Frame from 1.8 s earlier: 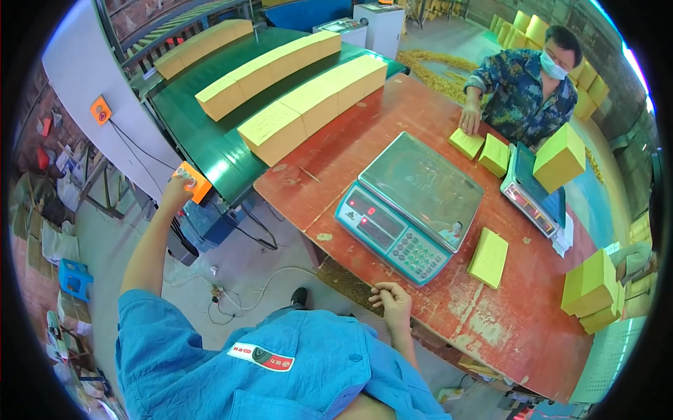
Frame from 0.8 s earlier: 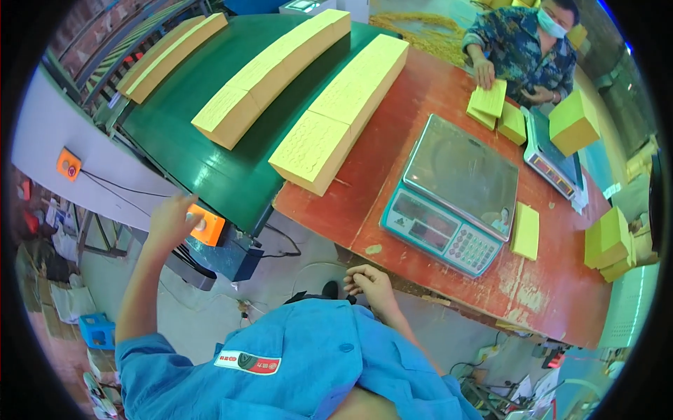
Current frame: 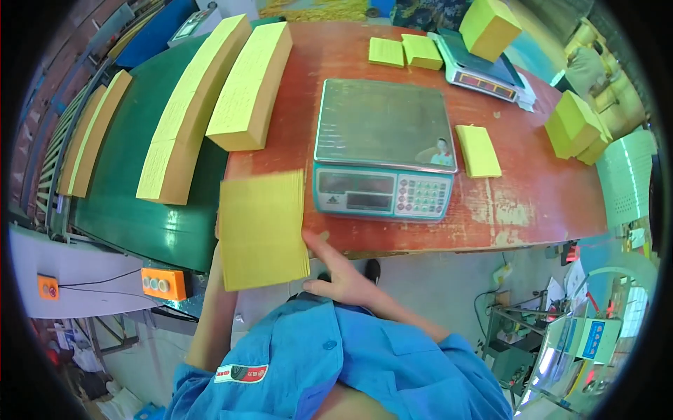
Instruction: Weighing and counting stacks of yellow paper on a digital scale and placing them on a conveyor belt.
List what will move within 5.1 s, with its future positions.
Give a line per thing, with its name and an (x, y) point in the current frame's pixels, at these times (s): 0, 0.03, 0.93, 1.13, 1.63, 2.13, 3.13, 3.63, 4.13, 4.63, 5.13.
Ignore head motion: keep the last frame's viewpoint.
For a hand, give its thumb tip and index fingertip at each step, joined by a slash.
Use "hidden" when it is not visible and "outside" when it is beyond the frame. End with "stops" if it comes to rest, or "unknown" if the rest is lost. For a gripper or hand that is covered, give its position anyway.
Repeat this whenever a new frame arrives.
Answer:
yellow paper stack: (263, 231) (269, 219) (398, 105) (395, 109) (385, 143) (385, 143) (385, 143) (385, 143) (385, 143) (392, 138) (398, 128)
yellow paper stack: (240, 118) (240, 118) (240, 118) (240, 118) (261, 166) (240, 225) (373, 62) (407, 57) (414, 61) (409, 62) (411, 67)
left hand: (243, 224)/(247, 207) (252, 221)/(256, 201) (350, 180)/(360, 175) (255, 114)/(217, 90) (260, 193)/(255, 142) (223, 259)/(236, 253) (303, 52)/(312, 40) (384, 26)/(375, 42) (384, 31)/(378, 40) (363, 64)/(369, 66) (263, 216)/(245, 200)
right hand: (305, 282)/(302, 235) (311, 282)/(313, 223) (402, 136)/(404, 92) (403, 140)/(404, 97) (309, 195)/(300, 150) (267, 228)/(266, 197) (425, 75)/(407, 85) (431, 68)/(421, 82) (433, 76)/(420, 88) (440, 78)/(416, 73) (491, 206)/(481, 205)

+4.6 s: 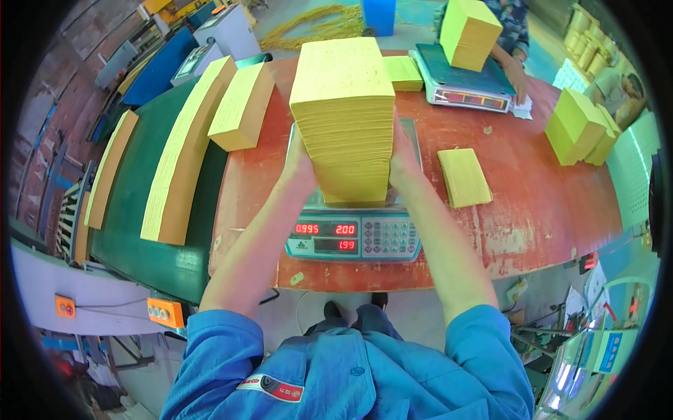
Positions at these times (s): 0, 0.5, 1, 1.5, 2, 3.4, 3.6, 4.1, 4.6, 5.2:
thin bunch of yellow sheets: (464, 176) (464, 176) (464, 176) (464, 176) (466, 174) (481, 226) (480, 217) (346, 45) (350, 64) (350, 67)
left hand: (307, 111)/(324, 106) (251, 255)/(234, 241) (253, 259)/(235, 244) (259, 253)/(258, 238) (464, 206)/(463, 196) (468, 232)/(466, 228) (457, 222)/(455, 226) (300, 36)/(298, 52) (308, 63)/(301, 78) (309, 67)/(303, 81)
right hand: (395, 108)/(376, 104) (475, 235)/(464, 235) (459, 245)/(454, 242) (455, 247)/(453, 242) (458, 243)/(456, 238) (491, 233)/(486, 220) (497, 226)/(490, 212) (382, 27)/(384, 15) (377, 46)/(378, 35) (381, 57)/(382, 47)

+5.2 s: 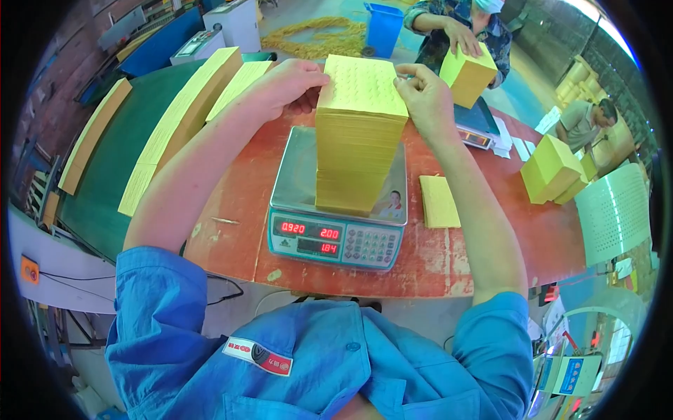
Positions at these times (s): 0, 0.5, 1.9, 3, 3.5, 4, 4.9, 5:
yellow paper stack: (351, 186) (351, 186) (351, 186) (366, 207) (513, 201) (539, 189) hidden hidden
yellow paper stack: (360, 132) (360, 132) (360, 132) (359, 150) (514, 177) (547, 161) hidden hidden
thin bunch of yellow sheets: (363, 86) (354, 86) hidden (310, 115) (470, 157) (526, 145) hidden hidden
left hand: (330, 78)/(322, 90) (312, 82)/(312, 97) (226, 142)/(242, 148) (322, 111)/(333, 125) (485, 154)/(480, 160) (528, 144)/(521, 158) (154, 227)/(157, 227) (135, 222)/(139, 222)
right hand: (395, 83)/(398, 74) (394, 86)/(394, 79) (422, 161)/(418, 153) (363, 231)/(345, 226) (504, 215)/(494, 211) (523, 208)/(523, 204) (364, 262)/(355, 260) (309, 285)/(299, 283)

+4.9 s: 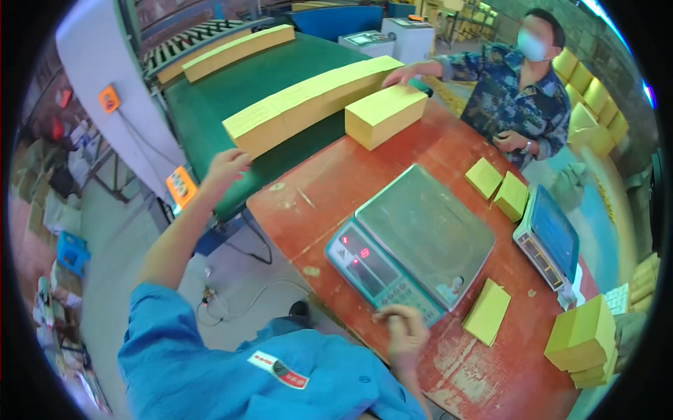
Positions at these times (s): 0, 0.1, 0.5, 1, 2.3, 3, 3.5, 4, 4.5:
yellow paper stack: (250, 131) (250, 131) (265, 140) (267, 209) (451, 231) (435, 248) stops
yellow paper stack: (294, 110) (294, 110) (294, 110) (294, 110) (294, 110) (306, 162) (280, 223) (275, 239) (404, 178)
left hand: (248, 156)/(250, 158) (235, 140)/(238, 143) (263, 114)/(258, 112) (269, 191)/(271, 189) (329, 161)/(323, 144) (319, 155)/(321, 156) (248, 201)/(250, 199) (257, 239)/(265, 230) (364, 142)/(386, 149)
right hand: (395, 317)/(389, 310) (335, 300)/(328, 292) (302, 279)/(298, 273) (271, 262)/(272, 254) (443, 260)/(468, 230) (322, 225)/(333, 199) (302, 226)/(319, 214) (300, 251)/(317, 239) (446, 234)/(439, 220)

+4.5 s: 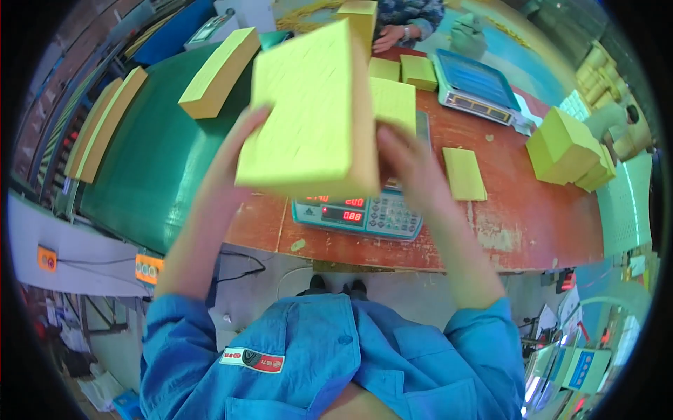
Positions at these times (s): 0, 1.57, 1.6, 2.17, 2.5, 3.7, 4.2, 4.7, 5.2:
yellow paper stack: (310, 113) (392, 88) (389, 86) (393, 93) stops
thin bunch of yellow sheets: (464, 174) (464, 174) (464, 174) (464, 174) (464, 174) (464, 174) (467, 174) (488, 213) (479, 228)
left hand: (258, 110)/(280, 103) (346, 56)/(358, 65) (340, 58)/(354, 67) (272, 129)/(275, 120) (264, 223)/(257, 206) (454, 230)/(459, 223) (455, 197)/(458, 190) (468, 233)/(469, 231) (457, 231)/(455, 221)
right hand: (378, 134)/(365, 128) (430, 108)/(420, 106) (433, 107)/(423, 105) (477, 145)/(474, 133) (496, 219)/(500, 209) (491, 221)/(496, 213) (485, 221)/(491, 212) (498, 227)/(499, 220) (490, 253)/(491, 243)

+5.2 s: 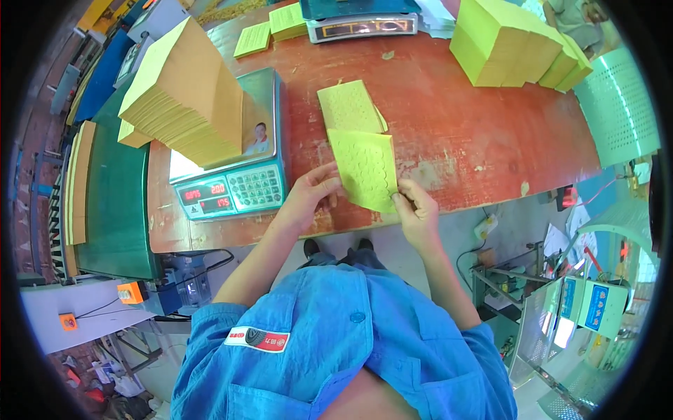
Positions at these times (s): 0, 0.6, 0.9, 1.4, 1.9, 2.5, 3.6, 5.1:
yellow paper stack: (213, 126) (213, 126) (213, 126) (213, 126) (213, 126) (213, 126) (213, 140) (429, 75)
yellow paper stack: (170, 86) (170, 86) (170, 86) (170, 86) (170, 86) (170, 86) (172, 94) (433, 28)
thin bunch of yellow sheets: (365, 170) (339, 151) (156, 35) (181, 46) (180, 53) hidden (188, 49) (389, 11)
left hand: (338, 182)/(343, 168) (276, 178)/(272, 174) (112, 61)/(117, 69) (149, 60)/(150, 70) (141, 70)/(144, 85) (170, 248)/(174, 251) (155, 64)/(171, 66) (401, 11)/(409, 30)
right hand: (397, 197)/(392, 184) (372, 180)/(366, 171) (165, 27)/(176, 9) (178, 38)/(190, 30) (192, 46)/(201, 29) (425, 141)/(425, 130) (231, 61)/(232, 70) (453, 72)/(442, 76)

